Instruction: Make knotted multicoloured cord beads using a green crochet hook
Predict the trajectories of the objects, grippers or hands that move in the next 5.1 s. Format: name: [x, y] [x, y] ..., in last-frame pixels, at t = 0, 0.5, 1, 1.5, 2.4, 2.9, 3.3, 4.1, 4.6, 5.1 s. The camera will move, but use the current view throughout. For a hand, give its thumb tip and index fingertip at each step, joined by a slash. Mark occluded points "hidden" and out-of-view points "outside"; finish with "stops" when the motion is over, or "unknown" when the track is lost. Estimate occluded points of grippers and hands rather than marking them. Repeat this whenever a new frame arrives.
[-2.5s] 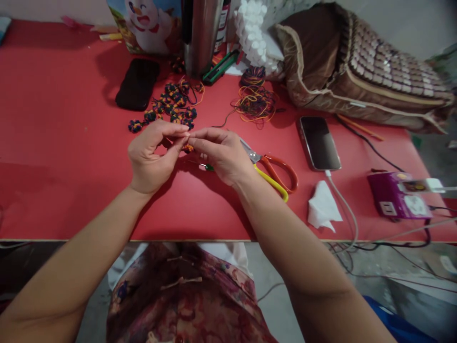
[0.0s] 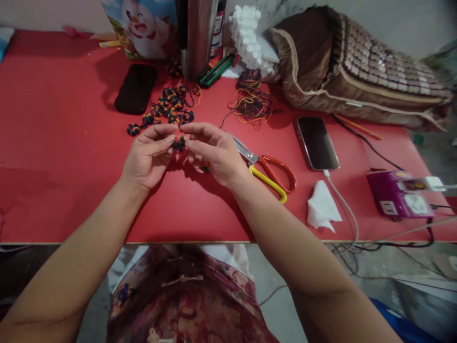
small multicoloured knotted cord flower bead: [179, 145] [181, 142] [185, 139] [182, 140] [189, 137] [186, 140] [185, 147] [187, 146] [187, 148] [185, 142]
left hand: [179, 137]/[172, 129] [177, 124]/[174, 127] [189, 138]/[177, 139] [185, 128]/[172, 142] [187, 132]/[179, 137] [191, 143]/[179, 140] [192, 146]/[183, 141] [192, 143]/[181, 143] [194, 141]/[181, 139] [191, 138]/[181, 132]
right hand: [181, 141]/[184, 127] [178, 144]/[188, 136] [174, 145]/[191, 142] [180, 141]/[189, 140] [180, 142]/[195, 139] [181, 151]/[190, 141] [184, 147]/[193, 144] [183, 142]/[194, 141] [187, 144]/[190, 138] [184, 148]/[187, 134]

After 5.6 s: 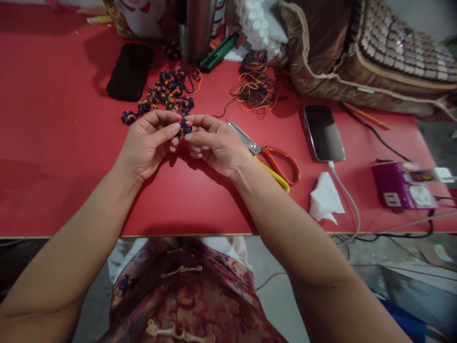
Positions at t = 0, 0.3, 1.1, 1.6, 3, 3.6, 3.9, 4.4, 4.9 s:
small multicoloured knotted cord flower bead: [184, 128] [183, 128] [184, 127] [186, 129] [190, 130] [190, 135] [192, 132] [191, 135] [190, 138]
left hand: [188, 122]/[176, 119] [187, 121]/[174, 117] [185, 129]/[180, 117] [188, 125]/[178, 116] [189, 141]/[183, 133] [193, 138]/[182, 137] [194, 135]/[183, 136] [194, 137]/[181, 139] [195, 139]/[181, 140]
right hand: [179, 137]/[186, 122] [182, 135]/[186, 120] [185, 129]/[187, 118] [188, 134]/[187, 120] [189, 132]/[192, 116] [186, 132]/[188, 119] [188, 130]/[190, 118] [187, 131]/[189, 122] [186, 135]/[188, 124]

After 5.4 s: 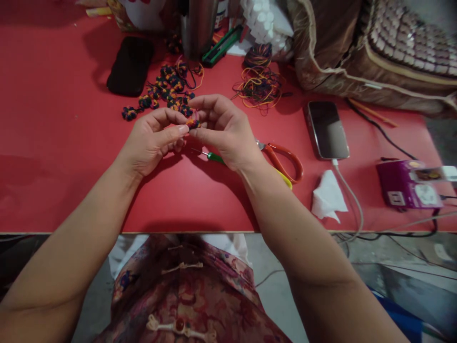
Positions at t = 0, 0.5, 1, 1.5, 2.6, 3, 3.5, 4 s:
small multicoloured knotted cord flower bead: [192, 124] [190, 128] [190, 136] [183, 120] [189, 131] [183, 130] [177, 125] [190, 131]
left hand: [195, 126]/[182, 123] [192, 134]/[181, 131] [194, 132]/[181, 133] [191, 123]/[179, 116] [191, 124]/[183, 122] [193, 120]/[181, 121] [179, 106]/[173, 117] [198, 131]/[184, 140]
right hand: [190, 132]/[189, 105] [187, 133]/[187, 111] [186, 131]/[186, 112] [182, 137]/[182, 113] [178, 112]/[190, 120] [184, 108]/[186, 107] [184, 118]/[190, 131] [186, 118]/[196, 124]

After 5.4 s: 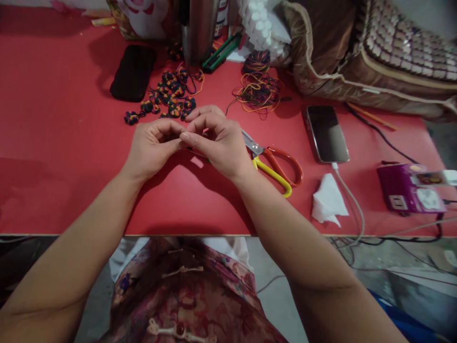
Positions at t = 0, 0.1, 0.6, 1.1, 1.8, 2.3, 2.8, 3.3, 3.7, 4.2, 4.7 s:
small multicoloured knotted cord flower bead: [189, 138] [188, 138] [184, 136] [187, 135] [185, 133] [183, 135] [181, 132] [184, 137] [183, 131] [185, 131] [192, 132]
left hand: [202, 137]/[186, 137] [198, 136]/[183, 133] [193, 133]/[177, 129] [191, 131]/[177, 128] [189, 131]/[173, 126] [187, 126]/[171, 117] [187, 123]/[168, 105] [188, 120]/[170, 109] [181, 116]/[162, 102] [181, 124]/[168, 109] [182, 116]/[176, 134]
right hand: [176, 133]/[184, 137] [182, 121]/[183, 123] [186, 130]/[179, 132] [186, 131]/[188, 139] [186, 126]/[184, 121] [178, 137]/[183, 132] [184, 127]/[182, 126] [183, 127]/[186, 131] [189, 126]/[192, 132] [197, 127]/[199, 132] [192, 123]/[206, 131]

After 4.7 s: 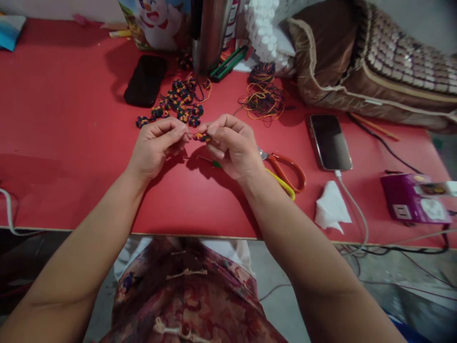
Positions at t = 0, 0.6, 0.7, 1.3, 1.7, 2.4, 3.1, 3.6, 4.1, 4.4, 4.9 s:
small multicoloured knotted cord flower bead: [201, 137] [191, 154] [190, 156] [199, 127] [191, 130] [197, 140] [189, 131] [186, 140] [189, 143] [192, 142] [194, 139]
left hand: [193, 122]/[186, 139] [192, 126]/[177, 147] [195, 132]/[179, 151] [193, 125]/[187, 116] [197, 138]/[193, 121] [205, 150]/[205, 133] [194, 126]/[186, 126] [186, 135]/[181, 140] [193, 144]/[187, 141] [196, 141]/[189, 142] [199, 143]/[191, 141]
right hand: [201, 129]/[214, 137] [187, 145]/[195, 147] [187, 151]/[195, 151] [203, 121]/[208, 128] [202, 117]/[200, 128] [207, 126]/[204, 134] [211, 123]/[204, 123] [186, 137]/[188, 139] [187, 143]/[194, 139] [189, 140]/[199, 137] [191, 140]/[199, 135]

